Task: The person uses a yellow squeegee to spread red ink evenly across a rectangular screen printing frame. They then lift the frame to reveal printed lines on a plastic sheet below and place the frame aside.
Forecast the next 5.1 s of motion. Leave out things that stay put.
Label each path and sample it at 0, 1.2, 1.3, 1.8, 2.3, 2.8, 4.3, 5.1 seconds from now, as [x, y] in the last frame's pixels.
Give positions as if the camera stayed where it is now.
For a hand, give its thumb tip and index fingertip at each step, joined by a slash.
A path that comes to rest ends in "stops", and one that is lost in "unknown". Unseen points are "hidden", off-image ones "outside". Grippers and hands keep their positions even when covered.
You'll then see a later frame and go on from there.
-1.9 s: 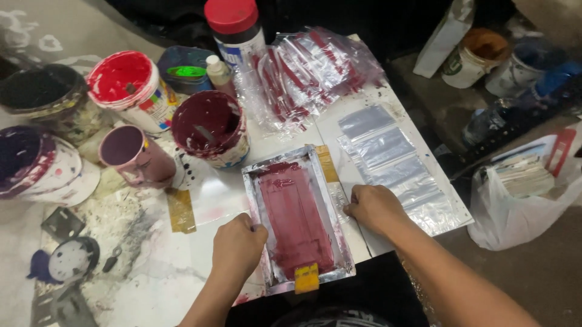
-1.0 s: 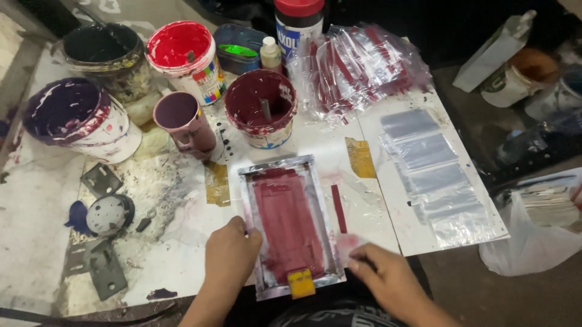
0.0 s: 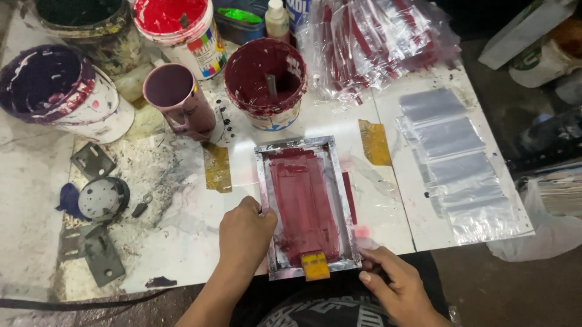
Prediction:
small yellow squeegee: [315, 266] [314, 269] [314, 268] [313, 269] [313, 269] [312, 269] [304, 267] [304, 195]
left hand: [266, 213]/[258, 220] [266, 215]/[258, 224] [266, 215]/[259, 224] [265, 216]/[257, 225] [266, 215]/[258, 223] [266, 216]/[258, 224] [290, 277]/[265, 215] [289, 281]/[267, 218]
right hand: [364, 273]/[359, 249] [362, 271]/[357, 251] [362, 272]/[356, 252] [360, 271]/[355, 251] [361, 272]/[356, 252] [360, 271]/[354, 254] [311, 274]/[309, 265] [311, 192]/[308, 198]

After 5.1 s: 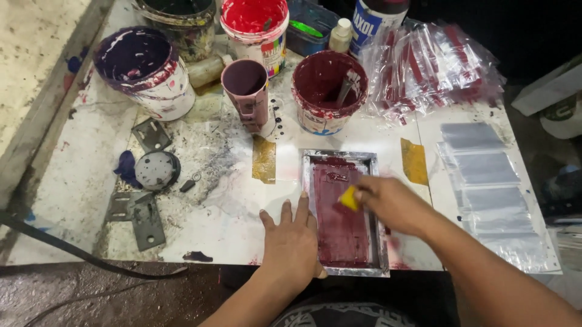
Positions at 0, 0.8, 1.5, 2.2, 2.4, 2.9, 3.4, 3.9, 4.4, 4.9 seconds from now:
small yellow squeegee: [350, 198] [335, 182] [339, 192] [336, 183] [342, 243] [334, 172] [347, 241] [339, 210] [342, 194] [341, 257]
right hand: [358, 195]/[352, 201] [333, 190]/[345, 191] [338, 200]/[344, 198] [340, 186]/[338, 184] [349, 254]/[345, 243] [336, 174]/[335, 173] [346, 242]/[342, 237] [352, 228]/[339, 208] [348, 195]/[342, 190] [342, 272]/[339, 256]

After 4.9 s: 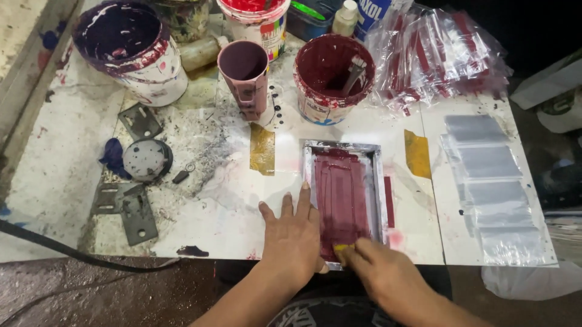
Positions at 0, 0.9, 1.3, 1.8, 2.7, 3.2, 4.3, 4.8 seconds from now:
metal screen printing frame with red ink: [344, 204] [344, 204] [344, 204] [344, 204] [346, 207] [347, 207] [286, 196] [289, 200]
small yellow squeegee: [343, 251] [348, 263] [348, 263] [348, 263] [350, 263] [350, 264] [290, 257] [292, 259]
left hand: [326, 271]/[312, 209] [318, 244]/[308, 206] [314, 201]/[301, 190] [320, 192]/[303, 191] [311, 208]/[300, 209] [312, 207]/[300, 215] [245, 202]/[241, 214] [251, 206]/[242, 212]
right hand: [345, 267]/[342, 250] [405, 240]/[403, 228] [440, 197]/[438, 207] [437, 198]/[440, 210] [434, 201]/[439, 211] [433, 200]/[439, 211] [435, 200]/[439, 208] [359, 274]/[355, 252]

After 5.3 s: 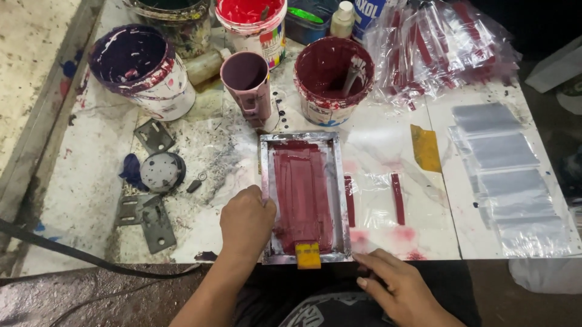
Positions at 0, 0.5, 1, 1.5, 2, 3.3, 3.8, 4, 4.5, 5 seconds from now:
small yellow squeegee: [307, 255] [309, 258] [307, 258] [307, 259] [306, 260] [307, 259] [306, 205] [296, 158] [286, 157] [307, 243]
left hand: [264, 203]/[259, 212] [266, 204]/[262, 211] [265, 204]/[261, 208] [266, 204]/[263, 210] [265, 205]/[262, 212] [285, 239]/[266, 193] [287, 262]/[268, 202] [289, 266]/[269, 203] stops
right hand: [361, 279]/[353, 253] [360, 281]/[353, 257] [359, 280]/[352, 258] [360, 280]/[353, 259] [359, 281]/[352, 259] [317, 282]/[313, 252] [308, 210]/[299, 207] [300, 163]/[295, 156] [291, 159]/[289, 156] [311, 241]/[311, 248]

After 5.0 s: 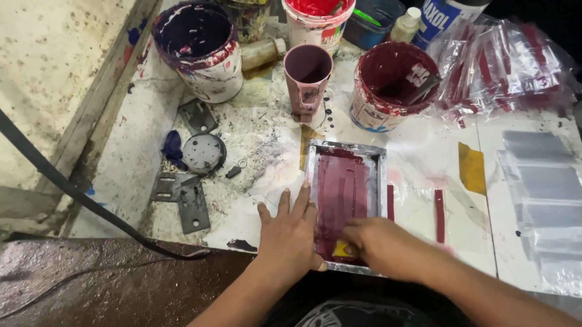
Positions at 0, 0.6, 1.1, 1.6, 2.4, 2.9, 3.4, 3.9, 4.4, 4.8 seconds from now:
small yellow squeegee: [343, 248] [340, 162] [340, 165] [348, 256] [342, 165] [346, 181] [343, 163] [338, 256] [340, 155] [339, 253]
right hand: [352, 246]/[350, 253] [344, 164]/[343, 162] [343, 166]/[348, 166] [351, 254]/[360, 262] [348, 166]/[351, 166] [353, 175]/[353, 180] [352, 165]/[347, 164] [352, 269]/[341, 256] [348, 157]/[348, 156] [347, 265]/[339, 254]

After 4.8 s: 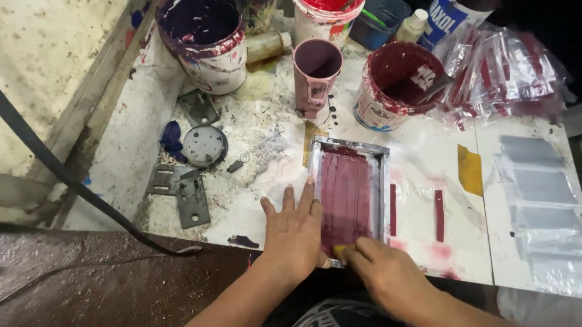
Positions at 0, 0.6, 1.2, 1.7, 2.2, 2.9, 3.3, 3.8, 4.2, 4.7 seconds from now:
small yellow squeegee: [343, 252] [346, 180] [342, 172] [345, 245] [353, 159] [358, 163] [358, 165] [354, 169] [357, 166] [350, 159]
right hand: [351, 264]/[344, 253] [350, 176]/[353, 180] [342, 173]/[339, 172] [347, 249]/[344, 245] [360, 163]/[358, 156] [361, 170]/[365, 166] [363, 172]/[366, 168] [358, 176]/[368, 179] [361, 173]/[367, 169] [358, 162]/[355, 157]

